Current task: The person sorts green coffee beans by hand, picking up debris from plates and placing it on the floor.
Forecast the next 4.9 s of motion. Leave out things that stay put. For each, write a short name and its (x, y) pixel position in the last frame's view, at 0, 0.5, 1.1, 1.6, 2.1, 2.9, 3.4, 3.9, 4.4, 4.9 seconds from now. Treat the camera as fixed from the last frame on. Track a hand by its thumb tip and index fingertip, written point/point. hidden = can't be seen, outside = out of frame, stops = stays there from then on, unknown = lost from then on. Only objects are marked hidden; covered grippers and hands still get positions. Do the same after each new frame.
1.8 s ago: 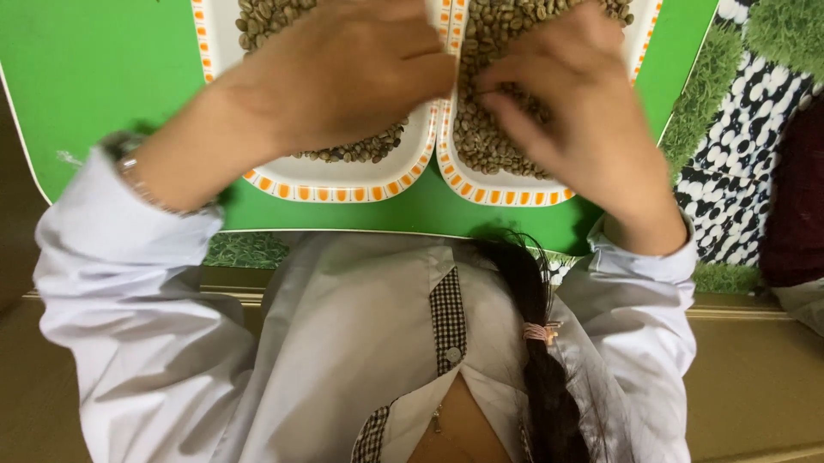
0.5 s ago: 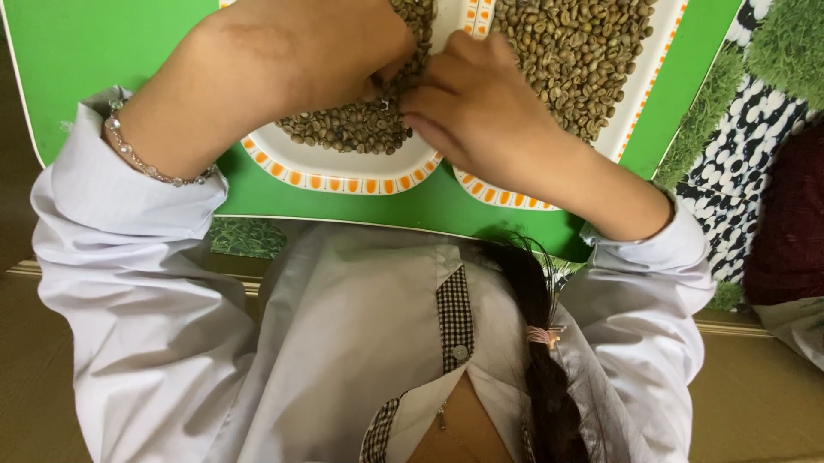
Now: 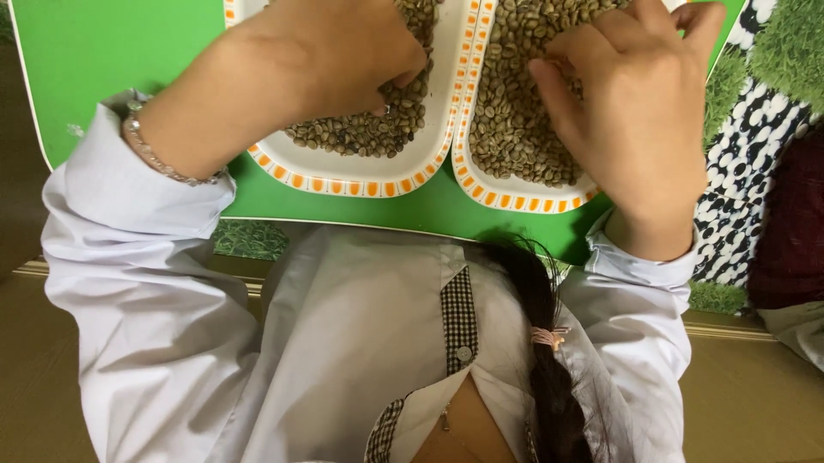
left hand: (376, 103)/(388, 84) (375, 89)/(356, 87) (383, 98)/(371, 90) (434, 95)/(412, 106) (440, 86)/(470, 76) (435, 96)/(431, 80) (436, 115)/(447, 120) (332, 44)/(311, 46) (306, 54)/(301, 49) (313, 67)/(303, 60)
right hand: (538, 64)/(553, 56) (413, 150)/(415, 131) (409, 168)/(419, 155) (487, 131)/(500, 127) outside (484, 118)/(506, 102) (455, 125)/(466, 108) (413, 158)/(411, 141) (353, 134)/(338, 103) (385, 117)/(386, 112)

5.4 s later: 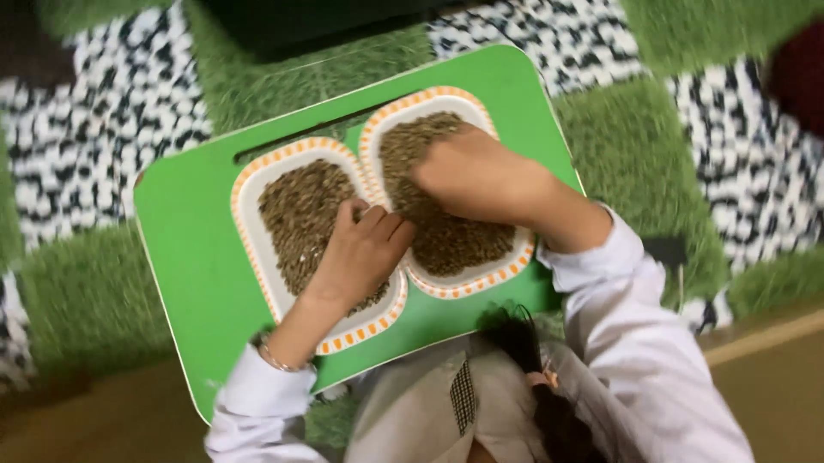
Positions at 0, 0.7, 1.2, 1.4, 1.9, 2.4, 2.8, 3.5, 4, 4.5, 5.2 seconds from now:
left hand: (404, 225)/(402, 231) (292, 259)/(282, 245) (291, 246)/(290, 245) (291, 244)/(277, 242) (374, 238)/(370, 236) (328, 243)/(327, 237) (319, 243)/(313, 242) (304, 239)/(306, 245) (397, 221)/(393, 218) (335, 259)/(317, 257) (347, 239)/(340, 241)
right hand: (439, 181)/(444, 184) (391, 275)/(387, 265) (386, 272)/(388, 269) (394, 258)/(388, 258) (432, 212)/(433, 205) (368, 253)/(346, 241) (370, 250)/(367, 241) (371, 237)/(369, 234) (428, 205)/(427, 189) (372, 268)/(364, 246) (382, 243)/(378, 234)

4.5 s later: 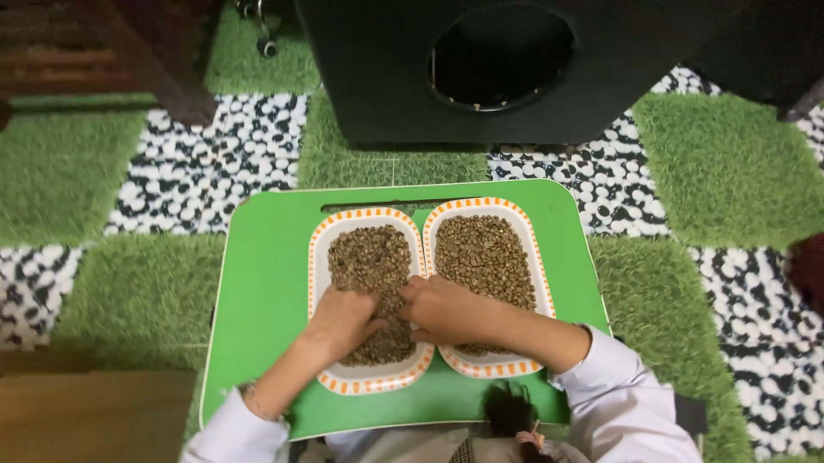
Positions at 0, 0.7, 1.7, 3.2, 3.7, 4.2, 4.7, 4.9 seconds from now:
left hand: (381, 325)/(367, 320) (399, 308)/(392, 309) (361, 311)/(361, 307) (444, 308)/(454, 308) (368, 298)/(370, 293) (372, 292)/(366, 293) (354, 291)/(347, 289) (344, 291)/(342, 290)
right hand: (416, 339)/(413, 318) (430, 319)/(428, 311) (411, 329)/(411, 317) (465, 337)/(485, 323) (423, 329)/(422, 316) (417, 326)/(425, 321) (471, 308)/(487, 306) (486, 313)/(495, 313)

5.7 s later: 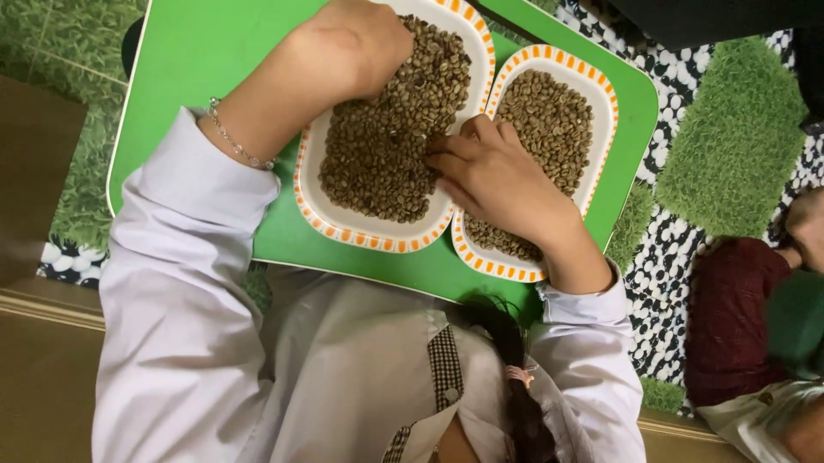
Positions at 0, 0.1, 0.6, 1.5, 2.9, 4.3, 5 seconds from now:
left hand: (367, 79)/(372, 63) (376, 70)/(382, 59) (407, 133)/(416, 129) (462, 137)/(467, 122) (401, 108)/(394, 119) (411, 109)/(413, 96) (519, 117)/(508, 104)
right hand: (442, 182)/(434, 162) (447, 178)/(439, 163) (450, 170)/(436, 155) (522, 163)/(539, 142) (528, 171)/(538, 171) (531, 172)/(537, 161) (511, 133)/(504, 121)

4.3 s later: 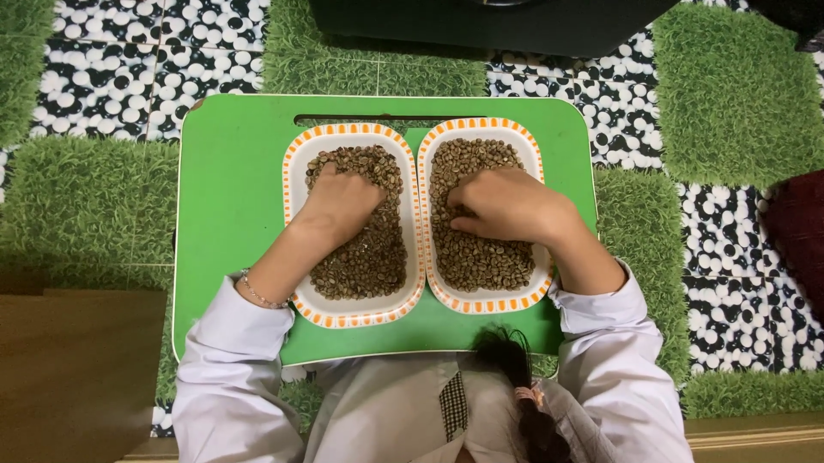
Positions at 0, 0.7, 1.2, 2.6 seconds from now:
left hand: (366, 215)/(365, 205) (419, 194)/(406, 191) (371, 210)/(372, 188) (369, 196)/(367, 181)
right hand: (456, 224)/(462, 213) (417, 208)/(412, 201) (470, 227)/(459, 220) (449, 216)/(443, 214)

